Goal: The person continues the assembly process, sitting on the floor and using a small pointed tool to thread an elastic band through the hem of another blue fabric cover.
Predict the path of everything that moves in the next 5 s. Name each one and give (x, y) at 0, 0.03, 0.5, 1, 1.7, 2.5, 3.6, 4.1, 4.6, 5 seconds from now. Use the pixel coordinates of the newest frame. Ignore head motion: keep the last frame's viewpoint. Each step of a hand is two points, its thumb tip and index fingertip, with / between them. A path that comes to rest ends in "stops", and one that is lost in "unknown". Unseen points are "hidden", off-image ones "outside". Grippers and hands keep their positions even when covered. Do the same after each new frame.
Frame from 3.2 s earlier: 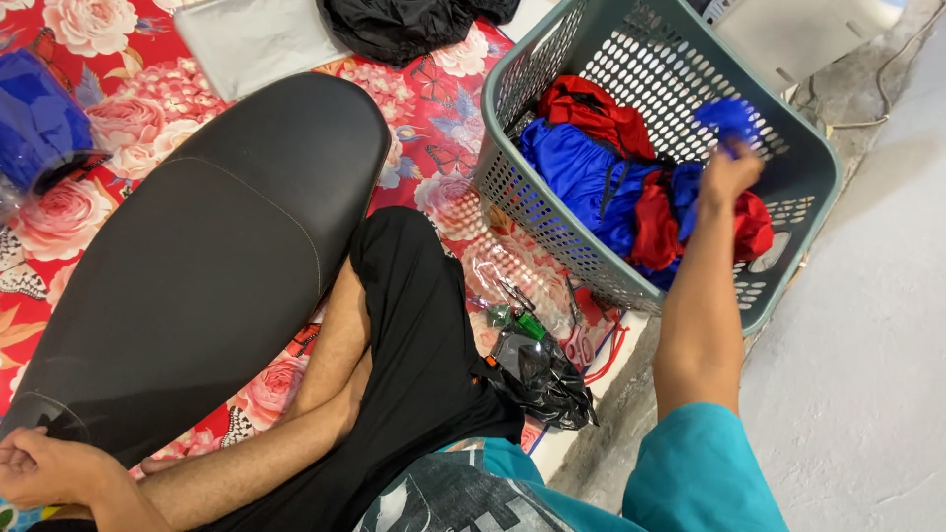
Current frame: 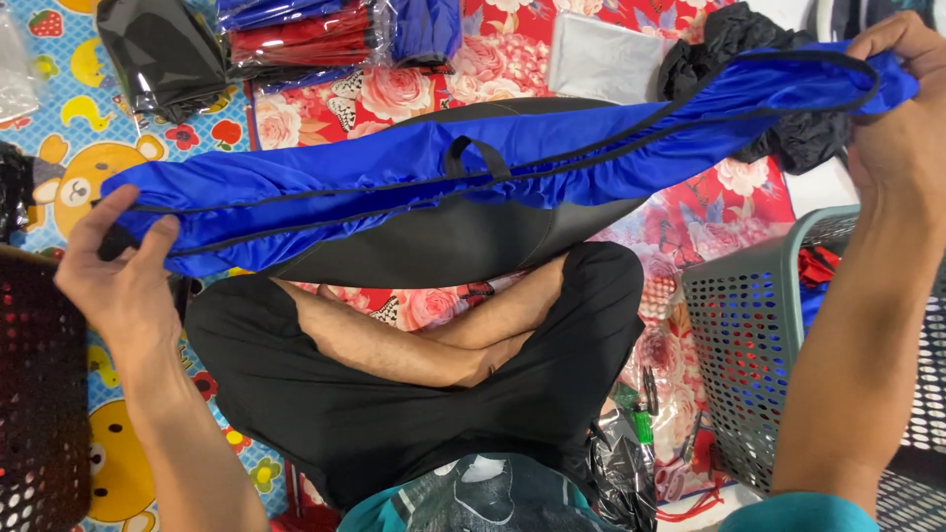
blue fabric seat cover with black elastic hem: (480, 163) (478, 166) (449, 224) (428, 199) (401, 211) (436, 171) (430, 180) (426, 220) (430, 220) (438, 217)
left hand: (169, 219)/(134, 191) (158, 223)/(124, 195) (116, 274)/(102, 266) unknown
right hand: (839, 69)/(853, 65) (834, 58)/(848, 64) (770, 128)/(754, 116) (756, 120)/(759, 104) (678, 156)/(664, 135) (633, 206)/(648, 197) (442, 262)/(451, 263) (452, 291)/(454, 283) (461, 290)/(457, 282) (477, 264)/(472, 274)

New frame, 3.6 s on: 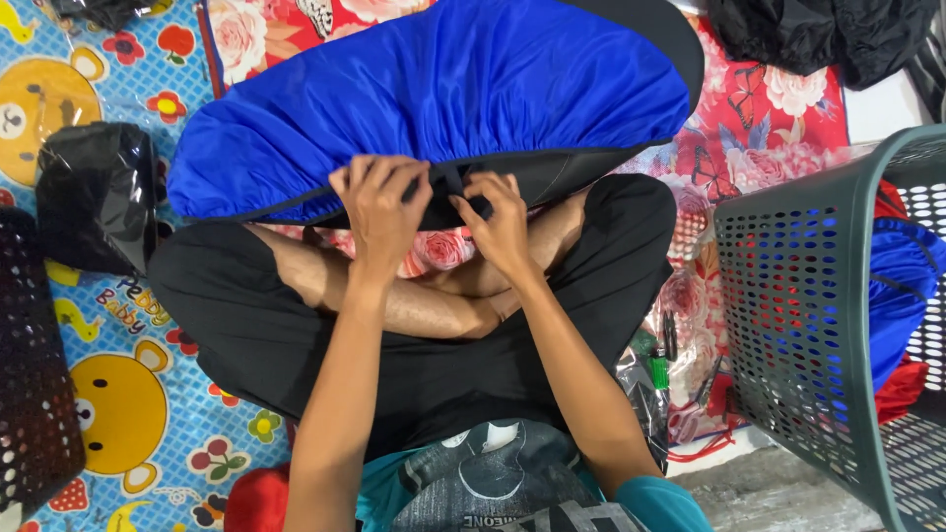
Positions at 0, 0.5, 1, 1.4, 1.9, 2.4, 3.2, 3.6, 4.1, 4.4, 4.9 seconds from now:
blue fabric seat cover with black elastic hem: (436, 92) (432, 144) (436, 146) (445, 141) (453, 134) (466, 133) (465, 143) (464, 144) (461, 145) stops
small black thread snips: (670, 335) (670, 335) (670, 335) (670, 335) (670, 335) (670, 335) (670, 335) (672, 334) (675, 332) (677, 333) (597, 290)
left hand: (422, 171)/(426, 169) (437, 219)/(435, 222) (455, 207)/(454, 213) (469, 211)/(468, 214) (466, 213)/(464, 213) (459, 220)/(452, 231) (463, 217)/(469, 213) (453, 208)/(454, 209) stops
right hand: (451, 196)/(463, 198) (463, 230)/(465, 221) (473, 229)/(469, 219) (492, 198)/(485, 210) (475, 213)/(474, 211) (481, 217)/(483, 211) (486, 224)/(487, 214) (667, 271)/(670, 269) (659, 325)/(675, 321) (666, 331)/(680, 326) (600, 262)/(604, 245)

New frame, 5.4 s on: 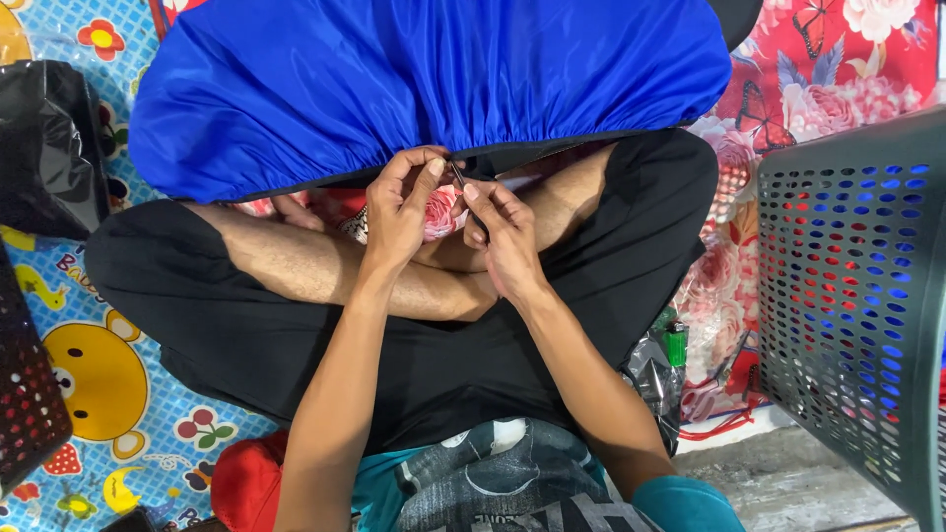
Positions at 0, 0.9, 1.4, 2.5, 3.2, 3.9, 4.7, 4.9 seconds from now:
blue fabric seat cover with black elastic hem: (426, 77) (424, 84) (425, 86) (431, 85) (442, 79) (452, 84) (461, 88) (459, 90)
small black thread snips: (461, 182) (467, 196) (468, 197) (506, 180) (514, 180) (509, 189) (516, 186) (517, 186)
left hand: (437, 161)/(444, 159) (441, 163)/(447, 164) (442, 164)/(448, 165) (441, 163)/(447, 165) (439, 228)/(405, 232) (460, 173)/(464, 157) (458, 173)/(465, 170) (453, 173)/(458, 170)
right hand: (468, 185)/(457, 181) (462, 177)/(455, 170) (463, 177)/(455, 170) (467, 172)/(475, 161) (477, 174)/(484, 168) (469, 189)/(482, 176) (474, 175)/(497, 172) (475, 174)/(496, 171)

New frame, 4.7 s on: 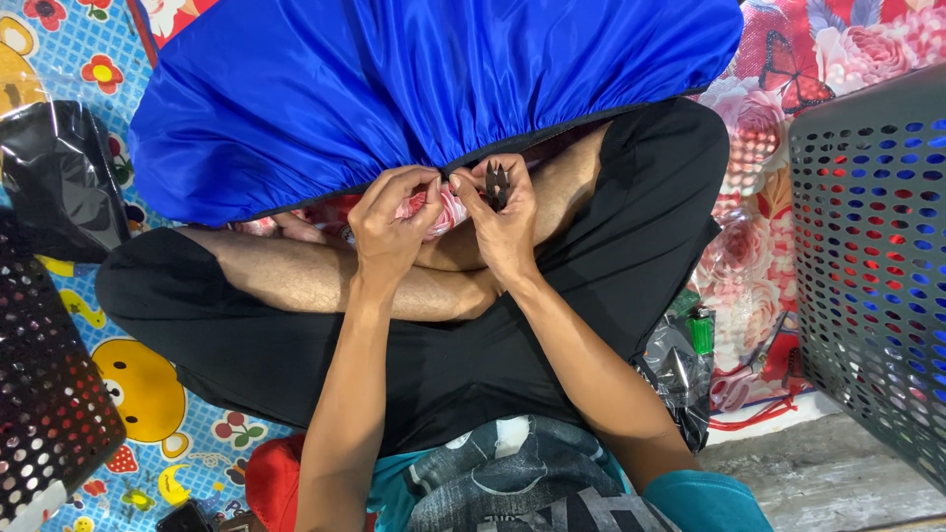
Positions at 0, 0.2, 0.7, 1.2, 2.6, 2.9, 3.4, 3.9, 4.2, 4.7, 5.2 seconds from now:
small black thread snips: (497, 185) (498, 184) (446, 207) (444, 195) (451, 183) (487, 206) (496, 186) stops
left hand: (433, 177)/(437, 175) (430, 177)/(432, 175) (431, 178)/(431, 173) (432, 176)/(432, 172) (431, 174)/(432, 172) (429, 173)/(432, 172) (418, 214)/(416, 214) (446, 198)/(441, 183) (442, 180)/(442, 170) stops
right hand: (455, 176)/(480, 170) (456, 175)/(479, 169) (461, 215)/(445, 199) (452, 205)/(442, 190) (453, 196)/(444, 186) (445, 194)/(468, 172) (455, 173)/(459, 163) stops

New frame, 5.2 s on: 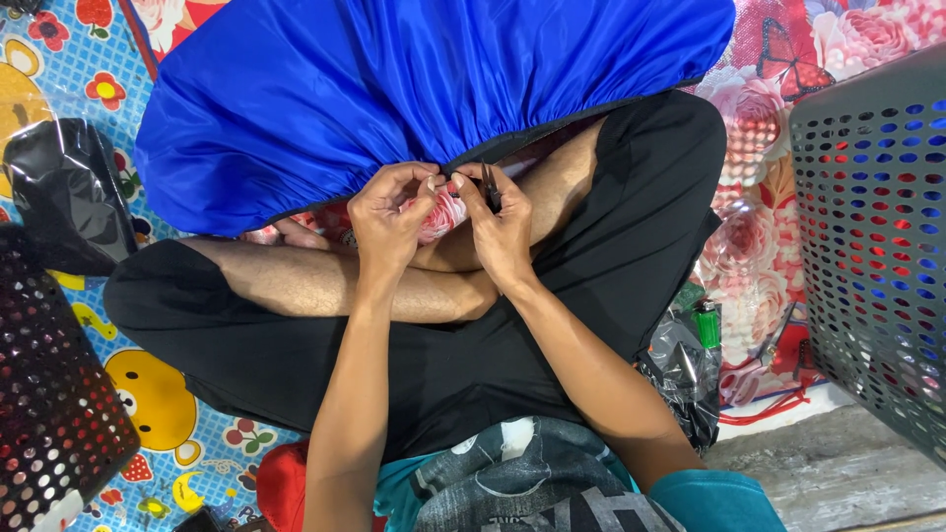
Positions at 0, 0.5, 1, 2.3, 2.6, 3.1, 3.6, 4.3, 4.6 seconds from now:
small black thread snips: (489, 189) (466, 190) (446, 190) (449, 184) (450, 183) (492, 196) (505, 163) (502, 166) (511, 165)
left hand: (430, 180)/(431, 175) (429, 181)/(429, 175) (434, 182)/(433, 174) (434, 181)/(434, 174) (433, 181)/(432, 175) (430, 179)/(430, 175) (420, 218)/(419, 227) (429, 172)/(438, 186) (434, 174)/(435, 178)
right hand: (451, 174)/(453, 164) (466, 204)/(464, 193) (458, 199)/(438, 195) (458, 188)/(441, 193) (458, 188)/(443, 193) (446, 191)/(468, 167) (468, 167)/(470, 160) (467, 176)/(470, 168) (475, 167)/(478, 174)

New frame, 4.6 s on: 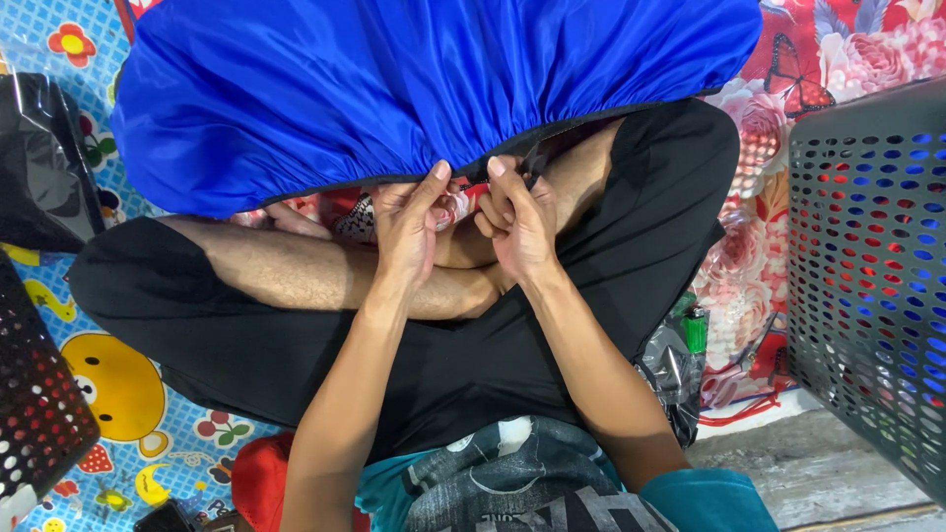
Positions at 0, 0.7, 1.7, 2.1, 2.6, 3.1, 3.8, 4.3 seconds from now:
blue fabric seat cover with black elastic hem: (432, 86) (443, 82) (419, 72) (408, 88) (361, 89) (311, 129) (353, 96) (408, 57)
small black thread snips: (529, 167) (532, 170) (517, 196) (519, 222) (495, 226) (489, 226) (530, 176) (520, 159)
left hand: (444, 170)/(445, 174) (477, 180)/(469, 165) (471, 185)/(464, 170) (477, 184)/(472, 184) (469, 181)/(460, 182) (438, 203)/(432, 190) (455, 181)/(439, 169) (457, 177)/(460, 159)
right hand: (491, 167)/(493, 174) (489, 166)/(488, 177) (477, 190)/(481, 187) (483, 213)/(480, 207) (468, 222)/(477, 200) (451, 213)/(451, 234) (476, 151)/(482, 150) (457, 145)/(461, 127)

